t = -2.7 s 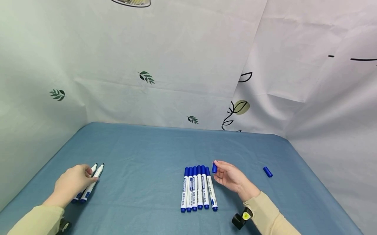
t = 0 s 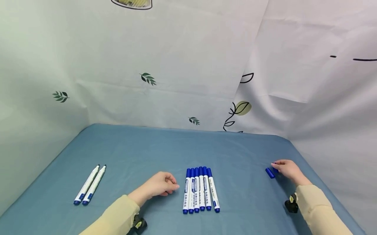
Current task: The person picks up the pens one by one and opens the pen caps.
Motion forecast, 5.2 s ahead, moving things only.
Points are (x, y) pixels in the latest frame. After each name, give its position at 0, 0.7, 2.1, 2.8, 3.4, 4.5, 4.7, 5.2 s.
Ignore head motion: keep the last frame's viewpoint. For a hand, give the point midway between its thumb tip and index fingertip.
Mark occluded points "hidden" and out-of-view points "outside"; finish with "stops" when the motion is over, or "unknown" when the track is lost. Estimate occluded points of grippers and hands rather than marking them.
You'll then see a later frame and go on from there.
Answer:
white marker pen: (187, 192) (187, 192) (187, 192) (187, 192) (185, 192) (184, 176) (188, 176) (190, 174)
blue pen cap: (188, 173) (188, 173) (188, 173) (188, 173) (188, 173) (192, 156) (197, 157) (202, 154)
left hand: (174, 189) (177, 191) (181, 191) (184, 192) (180, 194) (183, 174) (188, 173) (192, 171)
right hand: (273, 166) (274, 170) (277, 165) (259, 154) (246, 155) (213, 156) (205, 154) (196, 154)

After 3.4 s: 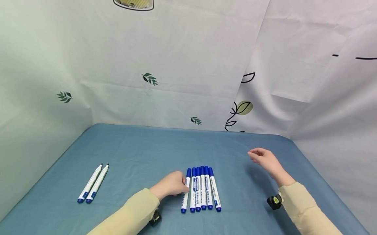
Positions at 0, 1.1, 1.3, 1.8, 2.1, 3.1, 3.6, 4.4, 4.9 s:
white marker pen: (186, 191) (186, 176) (189, 175) (192, 173) (193, 173) (189, 183) (188, 175) (187, 175) (183, 174)
blue pen cap: (189, 172) (193, 156) (198, 156) (203, 154) (203, 154) (222, 150) (230, 147) (228, 151) (230, 154)
left hand: (182, 193) (185, 173) (189, 173) (193, 170) (194, 172) (191, 188) (189, 175) (188, 174) (183, 175)
right hand: (247, 155) (215, 155) (206, 153) (197, 154) (199, 152) unknown

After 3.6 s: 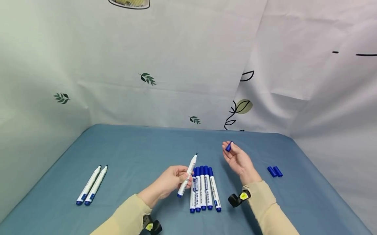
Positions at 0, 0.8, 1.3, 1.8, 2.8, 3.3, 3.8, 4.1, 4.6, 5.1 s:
white marker pen: (187, 176) (186, 176) (182, 176) (174, 177) (138, 179) (123, 177) (109, 180) (106, 183) stops
blue pen cap: (230, 147) (227, 151) (230, 154) (231, 155) (230, 157) (228, 159) stops
left hand: (188, 176) (187, 174) (182, 175) (174, 175) (137, 176) (121, 174) (106, 176) (102, 180) stops
right hand: (228, 142) (229, 148) (231, 151) (232, 153) (231, 155) (229, 156) stops

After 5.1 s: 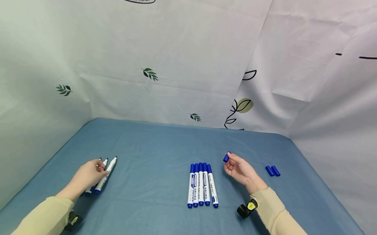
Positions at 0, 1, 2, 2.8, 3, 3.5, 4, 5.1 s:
blue pen cap: (227, 158) (227, 158) (227, 159) (228, 158) (229, 158) (237, 159) (257, 156) (281, 168)
left hand: (99, 174) (101, 175) (99, 172) (102, 169) (110, 167) (136, 172) (157, 178) (166, 184)
right hand: (227, 155) (228, 156) (228, 156) (229, 156) (230, 156) (240, 157) (259, 153) (280, 168)

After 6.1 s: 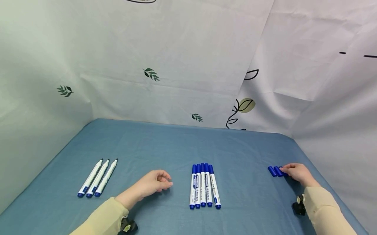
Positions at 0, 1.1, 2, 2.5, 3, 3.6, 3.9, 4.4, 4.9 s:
white marker pen: (193, 187) (193, 187) (193, 187) (193, 187) (193, 188) (188, 189) (183, 192) (187, 184) (192, 183)
blue pen cap: (194, 169) (194, 169) (194, 169) (194, 169) (194, 169) (194, 171) (193, 175) (194, 162) (198, 161)
left hand: (169, 186) (169, 184) (182, 182) (189, 181) (191, 182) (186, 186) (182, 189) (189, 177) (193, 175)
right hand: (282, 170) (286, 164) (255, 159) (239, 163) (234, 165) (233, 167) (231, 167) (217, 160) (196, 159)

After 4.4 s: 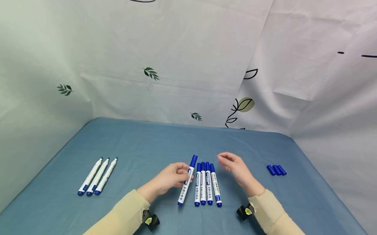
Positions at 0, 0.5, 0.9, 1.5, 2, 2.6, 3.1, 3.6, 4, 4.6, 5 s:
white marker pen: (187, 182) (192, 181) (193, 173) (194, 172) (195, 166) (194, 163) (194, 160) (188, 164) (185, 163) (182, 166) (180, 167)
blue pen cap: (194, 161) (198, 160) (203, 153) (203, 151) (203, 145) (204, 144) (203, 141) (214, 141) (223, 141) (218, 150) (222, 155)
left hand: (188, 175) (193, 173) (194, 174) (196, 175) (197, 168) (196, 165) (195, 161) (189, 168) (186, 165) (183, 168) (180, 168)
right hand: (216, 159) (196, 158) (202, 150) (198, 149) (200, 143) (201, 141) (200, 138) unknown

